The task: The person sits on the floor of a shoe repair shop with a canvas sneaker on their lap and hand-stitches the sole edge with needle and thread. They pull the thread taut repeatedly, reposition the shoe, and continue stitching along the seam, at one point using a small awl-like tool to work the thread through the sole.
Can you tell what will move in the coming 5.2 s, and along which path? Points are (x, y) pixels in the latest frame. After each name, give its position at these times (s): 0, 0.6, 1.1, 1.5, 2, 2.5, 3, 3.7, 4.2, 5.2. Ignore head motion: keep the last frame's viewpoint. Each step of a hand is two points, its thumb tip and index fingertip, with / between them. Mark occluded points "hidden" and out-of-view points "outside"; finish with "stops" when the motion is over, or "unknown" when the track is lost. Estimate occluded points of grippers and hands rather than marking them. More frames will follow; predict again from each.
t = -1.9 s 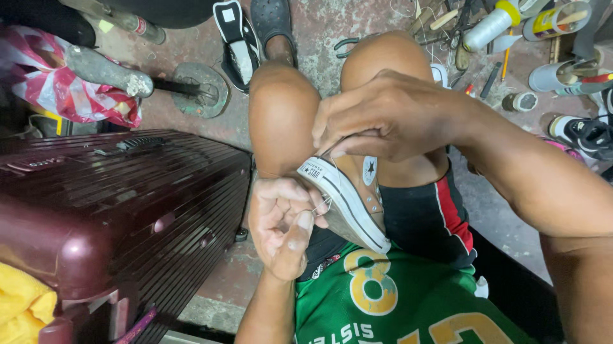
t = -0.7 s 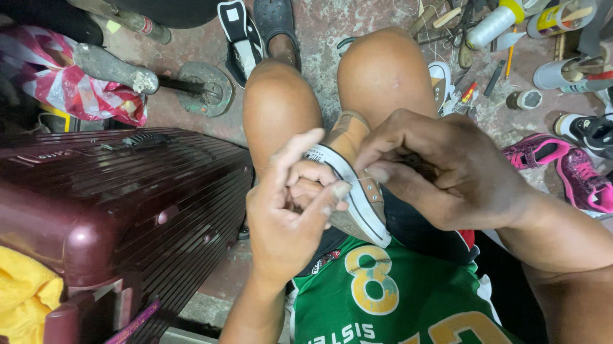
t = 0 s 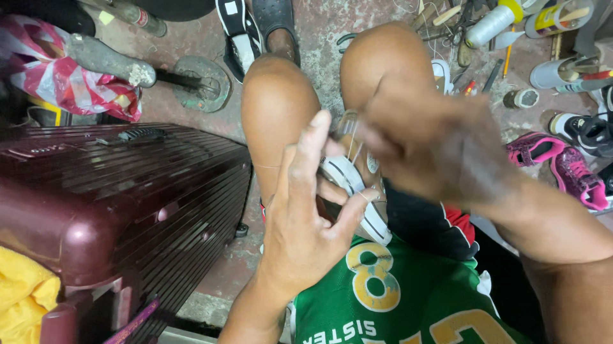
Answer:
tan canvas high-top sneaker: (356, 186) (344, 170) (338, 183) (338, 186) (340, 182) (343, 185) (342, 174) (336, 178) (341, 171) (335, 177)
stitching awl with yellowish handle: hidden hidden (386, 161) (377, 155) (367, 149) (359, 143) (359, 147) (358, 153) (402, 137) (369, 107)
white stitching thread: (352, 139) (271, 114) (306, 168) (292, 173) (299, 170) (302, 175) (309, 164) (298, 151) (338, 160) (298, 156)
left hand: (369, 195)/(318, 113) (350, 186)/(280, 96) (303, 189)/(270, 145) (260, 199)/(272, 200) (307, 173)/(277, 184) (259, 194)/(253, 208) (314, 174)/(289, 157) (289, 153)/(284, 177) (310, 173)/(303, 161) (326, 178)/(282, 153)
right hand: (359, 135)/(375, 128) (390, 158)/(379, 125) (354, 193)/(339, 139) (329, 172)/(317, 137) (323, 169)/(312, 140) (326, 169)/(321, 141) (382, 159)/(351, 104) (356, 162)/(358, 152) (394, 143)/(398, 154) (346, 111)/(353, 125)

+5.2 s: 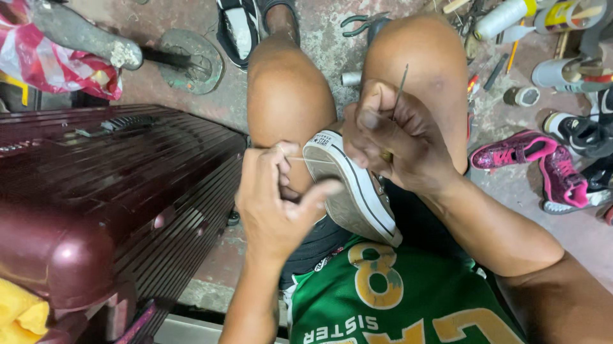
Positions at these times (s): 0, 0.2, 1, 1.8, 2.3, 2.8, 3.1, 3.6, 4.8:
tan canvas high-top sneaker: (352, 186) (354, 190) (366, 163) (366, 165) (359, 166) (357, 168) (357, 172) (363, 166) (369, 169)
stitching awl with yellowish handle: (395, 113) (399, 127) (389, 192) (377, 176) (369, 167) (408, 152) (408, 150) (420, 151) (387, 164)
white stitching thread: (311, 161) (318, 160) (283, 160) (276, 160) (273, 158) (273, 157) (274, 159) (311, 182) (353, 191)
left hand: (338, 184)/(292, 154) (372, 191)/(299, 139) (371, 193)/(321, 148) (361, 191)/(326, 145) (366, 178)/(328, 137) (364, 178)/(330, 137) (364, 176)/(334, 137) (247, 193)/(251, 198) (335, 179)/(342, 162)
right hand: (369, 116)/(374, 130) (380, 123)/(379, 142) (412, 194)/(398, 176) (407, 207)/(387, 179) (398, 175)/(385, 168) (394, 158)/(387, 155) (386, 161)/(390, 159) (397, 164)/(395, 158) (405, 168)/(404, 161)

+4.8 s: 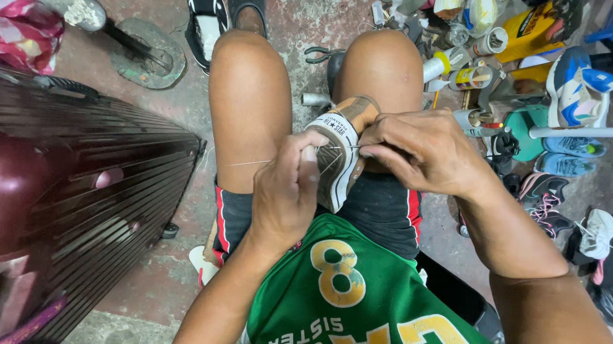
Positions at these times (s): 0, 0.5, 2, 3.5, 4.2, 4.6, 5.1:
tan canvas high-top sneaker: (340, 148) (346, 144) (356, 132) (338, 146) (367, 122) (347, 146) (350, 143)
stitching awl with yellowish handle: (354, 147) (359, 149) (380, 145) (378, 153) (358, 166) (371, 122) (377, 142)
white stitching thread: (326, 166) (262, 165) (355, 141) (338, 170) (330, 164) (348, 116) (328, 172)
left hand: (309, 153)/(317, 137) (333, 157)/(325, 144) (358, 156)/(360, 141) (305, 176)/(309, 139) (353, 183)/(361, 101) (365, 176)/(348, 82) (347, 198)/(328, 133)
right hand: (370, 151)/(370, 144) (385, 164)/(382, 150) (375, 157)/(412, 148) (358, 172)/(358, 166) (345, 177)/(359, 165) (363, 127)/(380, 120) (410, 99)/(411, 88)

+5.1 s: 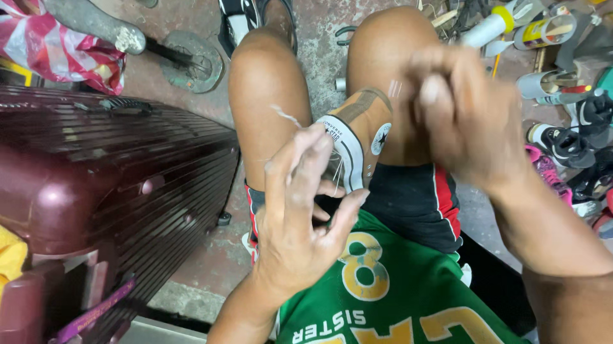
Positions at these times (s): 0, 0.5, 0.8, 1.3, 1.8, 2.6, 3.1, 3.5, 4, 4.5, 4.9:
tan canvas high-top sneaker: (352, 141) (352, 139) (347, 146) (339, 139) (341, 136) (346, 140) (352, 141) (346, 148) (349, 144) (340, 147) (328, 141)
stitching awl with yellowish handle: (385, 136) (393, 156) (397, 168) hidden hidden hidden (416, 122) (383, 137) (408, 108) (393, 103) (372, 99)
white stitching thread: (335, 170) (333, 166) (312, 156) (310, 160) (300, 157) (330, 144) (332, 140) (329, 140) (326, 144) (348, 101) (300, 131)
left hand: (359, 195)/(320, 136) (363, 204)/(322, 163) (311, 197)/(279, 168) (258, 186)/(278, 190) (254, 174)/(239, 200) (318, 150)/(312, 139) (322, 144)/(314, 134) (324, 143)/(316, 131) (318, 158)/(305, 141) (324, 150)/(303, 163) (292, 132)/(281, 152)
right hand: (427, 82)/(428, 70) (367, 172)/(364, 145) (383, 183)/(372, 138) (326, 153)/(328, 119) (335, 148)/(341, 122) (399, 167)/(385, 96) (396, 136)/(388, 98) (353, 151)/(346, 122) (375, 109)/(376, 115) (381, 114)/(373, 118) (356, 110)/(353, 116)

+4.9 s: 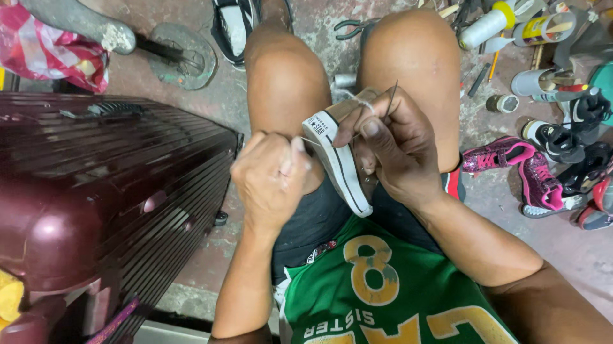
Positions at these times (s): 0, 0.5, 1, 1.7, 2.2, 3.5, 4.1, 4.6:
tan canvas high-top sneaker: (341, 153) (351, 158) (354, 161) (353, 157) (371, 145) (383, 152) (393, 149) (427, 155)
stitching awl with yellowish handle: (389, 110) (412, 108) (386, 119) (405, 105) hidden hidden hidden (526, 149)
white stitching thread: (311, 141) (327, 154) (321, 160) (269, 139) (262, 144) (276, 146) (290, 144) (301, 153)
left hand: (301, 142)/(290, 163) (316, 160)/(311, 148) (337, 157)/(296, 174) (369, 170)/(324, 113) (369, 175)/(338, 115) (383, 186)/(359, 128) (401, 181)/(379, 114) (426, 184)/(431, 117)
right hand: (371, 121)/(368, 126) (398, 119)/(392, 133) (367, 129)/(364, 135) (391, 112)/(381, 122) (436, 185)/(422, 167) (426, 187)/(403, 170) (439, 177)/(430, 169) (499, 159)/(473, 151)

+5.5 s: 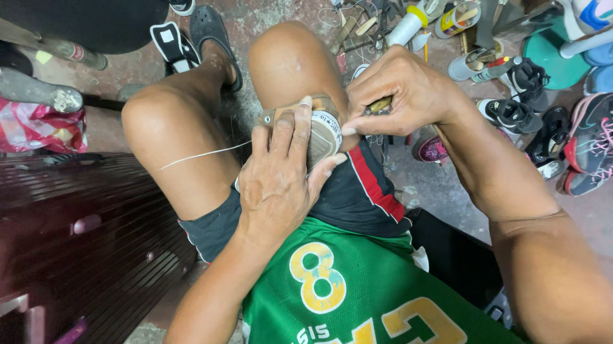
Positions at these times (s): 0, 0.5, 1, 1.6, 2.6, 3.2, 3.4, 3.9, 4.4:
tan canvas high-top sneaker: (314, 136) (314, 136) (289, 153) (268, 153) (265, 154) (261, 152) (266, 147) (275, 147) (265, 156)
stitching awl with yellowish handle: (377, 106) (377, 112) (362, 134) (325, 138) (319, 148) (284, 168) (296, 162) (327, 147) (342, 151)
white stitching thread: (209, 153) (209, 154) (235, 188) (215, 187) (232, 194) (196, 165) (199, 160) (274, 172) (297, 172)
left hand: (340, 161)/(304, 101) (343, 160)/(304, 103) (179, 205)/(182, 204) (261, 200)/(257, 193) (227, 201)/(241, 189) (268, 184)/(259, 175) (269, 179)/(260, 170) (306, 184)/(261, 161) (296, 198)/(244, 180)
right hand: (351, 128)/(364, 125) (350, 134)/(361, 131) (341, 153)/(336, 150) (313, 153)/(301, 150) (312, 161)/(302, 155) (298, 167)/(294, 159) (306, 170)/(301, 164) (321, 163)/(356, 134) (321, 168)/(362, 143)

